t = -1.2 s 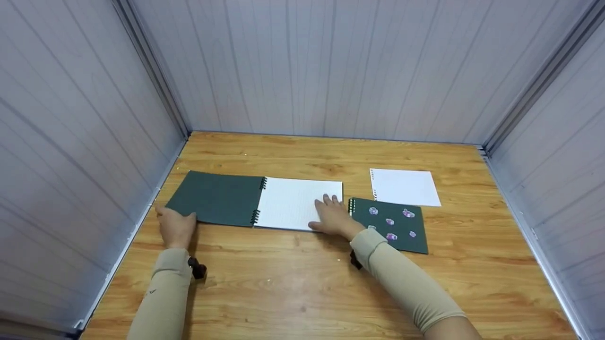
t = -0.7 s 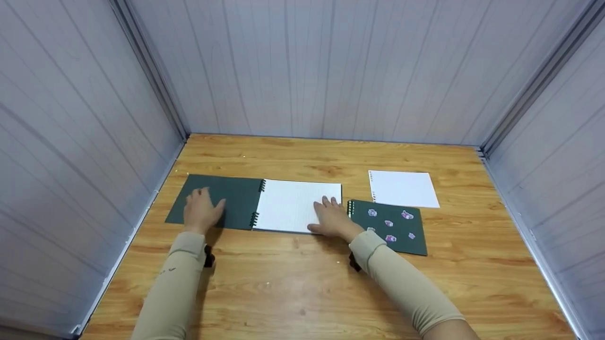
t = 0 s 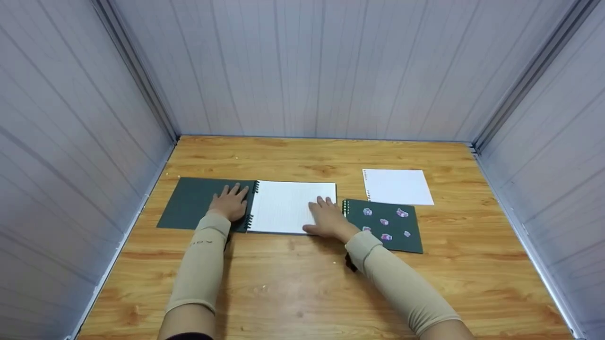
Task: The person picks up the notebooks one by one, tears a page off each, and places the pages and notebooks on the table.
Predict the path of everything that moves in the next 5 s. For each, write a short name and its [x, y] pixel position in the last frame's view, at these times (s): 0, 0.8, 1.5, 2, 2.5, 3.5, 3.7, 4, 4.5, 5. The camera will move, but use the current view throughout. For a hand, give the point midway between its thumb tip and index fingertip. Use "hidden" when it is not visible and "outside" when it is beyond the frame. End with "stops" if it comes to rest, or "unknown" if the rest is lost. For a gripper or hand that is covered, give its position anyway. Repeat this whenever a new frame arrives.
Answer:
large white notebook page: [294, 208] [294, 208] [294, 208] [293, 207] [292, 206] [292, 209] [292, 211] [294, 212] [296, 227] [297, 230]
right hand: [303, 213] [311, 193] [313, 193] [317, 187] [315, 194] [318, 211] [319, 217] [322, 222] [321, 237] [325, 244]

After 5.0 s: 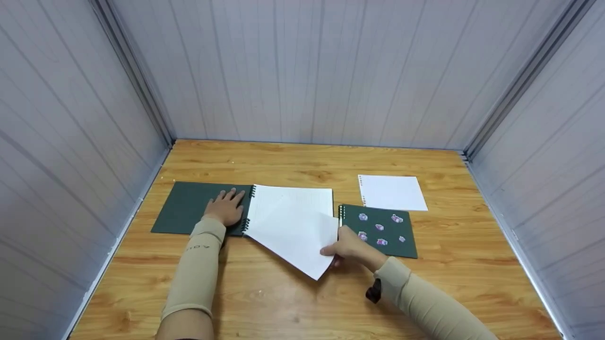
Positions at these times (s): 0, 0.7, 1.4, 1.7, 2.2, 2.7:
large white notebook page: [294, 235] [305, 244] [285, 270] stops
right hand: [321, 249] [335, 243] [318, 270] [321, 271] [326, 233] [310, 220]

